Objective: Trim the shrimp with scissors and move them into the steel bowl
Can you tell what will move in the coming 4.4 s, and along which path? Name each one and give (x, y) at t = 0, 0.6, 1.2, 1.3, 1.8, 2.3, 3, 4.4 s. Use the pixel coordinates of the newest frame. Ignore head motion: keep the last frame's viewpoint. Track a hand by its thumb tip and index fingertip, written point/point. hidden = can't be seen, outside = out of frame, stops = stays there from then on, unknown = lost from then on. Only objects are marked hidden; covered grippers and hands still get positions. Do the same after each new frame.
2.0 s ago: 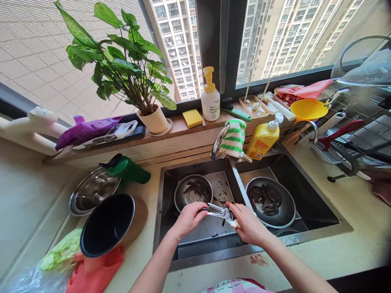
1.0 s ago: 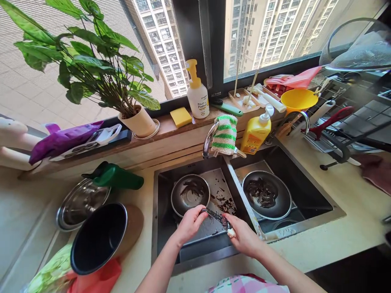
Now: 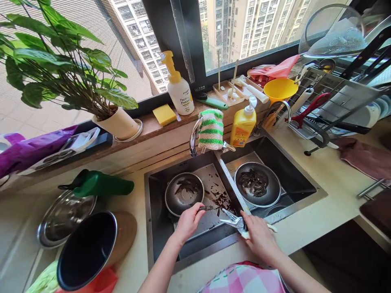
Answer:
white-handled kitchen scissors: (241, 225) (249, 229) (240, 233) (238, 231) (253, 224) stops
left hand: (204, 211)/(206, 209) (204, 212)/(205, 212) (201, 214)/(205, 210) (201, 215)/(205, 210) (204, 213)/(206, 209) (207, 218)/(209, 214) (206, 218)/(208, 219) (207, 217)/(208, 223)
right hand: (245, 233)/(240, 212) (256, 240)/(253, 220) (238, 235)/(238, 242) (234, 232)/(235, 239) (254, 234)/(254, 219) (227, 227)/(225, 207) (207, 217)/(205, 213) (209, 211)/(209, 216)

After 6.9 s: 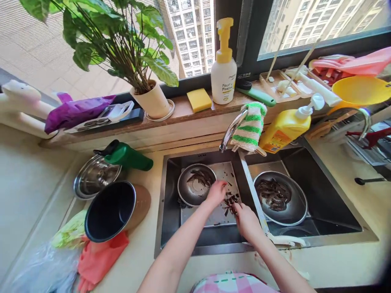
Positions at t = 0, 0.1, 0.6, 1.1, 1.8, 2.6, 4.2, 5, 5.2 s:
white-handled kitchen scissors: (273, 240) (273, 240) (273, 240) (273, 240) (266, 243) (237, 234) (230, 229) (241, 229) (257, 238)
dark raw shrimp: hidden hidden hidden (195, 191) (208, 209) (205, 208) (212, 197) (216, 202) (215, 203)
left hand: (225, 188)/(228, 186) (207, 189)/(209, 188) (194, 177)/(195, 176) (198, 192)/(197, 194) (206, 212)/(208, 205) (202, 203)/(203, 201) (221, 199)/(217, 200) (221, 202)/(218, 199) (220, 206)/(218, 200)
right hand: (240, 215)/(234, 210) (233, 211)/(228, 208) (237, 214)/(233, 216) (261, 227)/(256, 225) (282, 248)/(276, 243) (244, 239)/(228, 230) (232, 241)/(226, 219) (244, 240)/(242, 217) (258, 249)/(257, 225)

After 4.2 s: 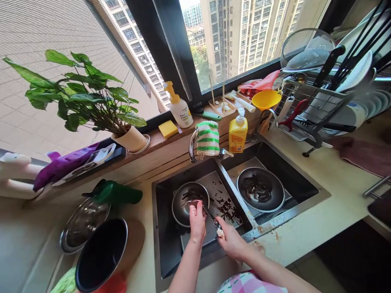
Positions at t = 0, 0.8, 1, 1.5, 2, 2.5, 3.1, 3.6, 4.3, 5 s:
white-handled kitchen scissors: (218, 227) (228, 225) (244, 228) (253, 234) (257, 235) stops
dark raw shrimp: (195, 203) (200, 206) (199, 207) (202, 213) (205, 217) (205, 215) (205, 214) (205, 215) (203, 216) (194, 218)
left hand: (202, 202)/(201, 204) (204, 205)/(203, 204) (203, 208)/(202, 205) (209, 215)/(209, 210) (209, 218)/(208, 214) (210, 218)/(209, 212) (212, 214)/(211, 210) (214, 214)/(213, 211) (212, 215)/(211, 211) (202, 217)/(201, 212)
right hand: (222, 238)/(214, 220) (233, 234)/(228, 215) (248, 238)/(242, 217) (243, 238)/(243, 216) (211, 223)/(208, 214) (211, 218)/(210, 218) (213, 211)/(214, 219) (215, 209)/(215, 214) (217, 211)/(214, 215) (219, 203)/(219, 207)

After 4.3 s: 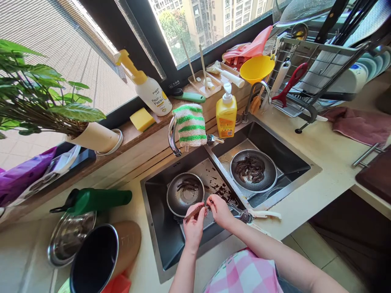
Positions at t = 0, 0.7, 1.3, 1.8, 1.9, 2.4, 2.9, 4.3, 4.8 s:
white-handled kitchen scissors: (250, 217) (250, 217) (250, 217) (250, 217) (250, 217) (250, 217) (250, 217) (249, 219) (221, 216)
dark raw shrimp: (196, 211) (187, 214) (175, 215) hidden hidden hidden hidden hidden hidden
left hand: (205, 209)/(204, 205) (195, 212)/(194, 206) (185, 211)/(183, 206) (219, 175)/(218, 171) (207, 183)/(206, 180) (185, 196)/(186, 193) (190, 189)/(192, 188) (188, 200)/(191, 199) (193, 210)/(194, 206)
right hand: (210, 202)/(208, 207) (212, 194)/(212, 198) (217, 192)/(215, 192) (222, 202)/(220, 201) (218, 199)/(216, 198) (218, 203)/(217, 203) (227, 207)/(226, 207) (259, 215)/(256, 214) (231, 229)/(223, 217)

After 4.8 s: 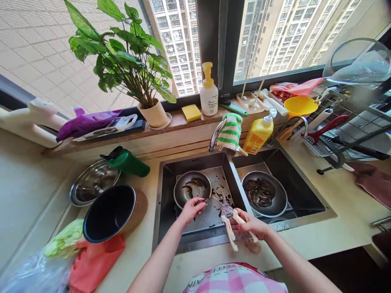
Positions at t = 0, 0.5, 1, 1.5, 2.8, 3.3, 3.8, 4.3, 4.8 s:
white-handled kitchen scissors: (230, 218) (227, 211) (226, 214) (225, 212) (228, 221) (229, 222) (256, 230) (258, 227) (258, 227)
dark raw shrimp: (203, 201) (206, 201) (202, 197) (207, 199) (215, 202) (216, 205) (213, 206) (219, 210) (218, 208)
left hand: (206, 203)/(205, 201) (210, 204)/(209, 201) (206, 199)/(206, 197) (209, 203)/(210, 202) (219, 204)/(216, 210) (220, 208)/(217, 214) (211, 208)/(212, 206) (214, 210)/(216, 211) (215, 210)/(216, 211)
right hand: (240, 231)/(233, 219) (237, 227)/(225, 213) (227, 227)/(220, 212) (229, 219)/(223, 201) (230, 229)/(225, 216) (230, 230)/(228, 224) (254, 237)/(255, 217) (222, 219)/(221, 207) (216, 211)/(214, 205)

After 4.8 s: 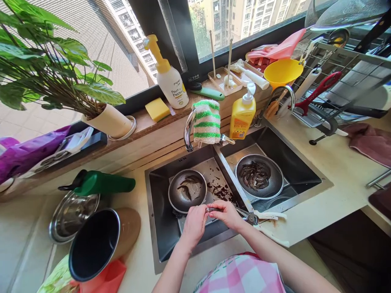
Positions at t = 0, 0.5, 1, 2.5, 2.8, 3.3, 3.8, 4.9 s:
dark raw shrimp: (211, 210) (209, 209) (208, 209) (209, 209) (207, 208) (206, 207) (205, 209) (201, 212)
left hand: (208, 213)/(209, 212) (206, 213)/(208, 214) (208, 213)/(209, 216) (209, 214)/(209, 216) (207, 213)/(208, 215) (206, 212)/(206, 216) (203, 213)/(203, 216) (197, 215)/(200, 213)
right hand: (208, 215)/(206, 208) (208, 212)/(206, 212) (208, 210)/(209, 213) (211, 205)/(210, 209) (211, 206)/(209, 209) (211, 207)/(208, 209) stops

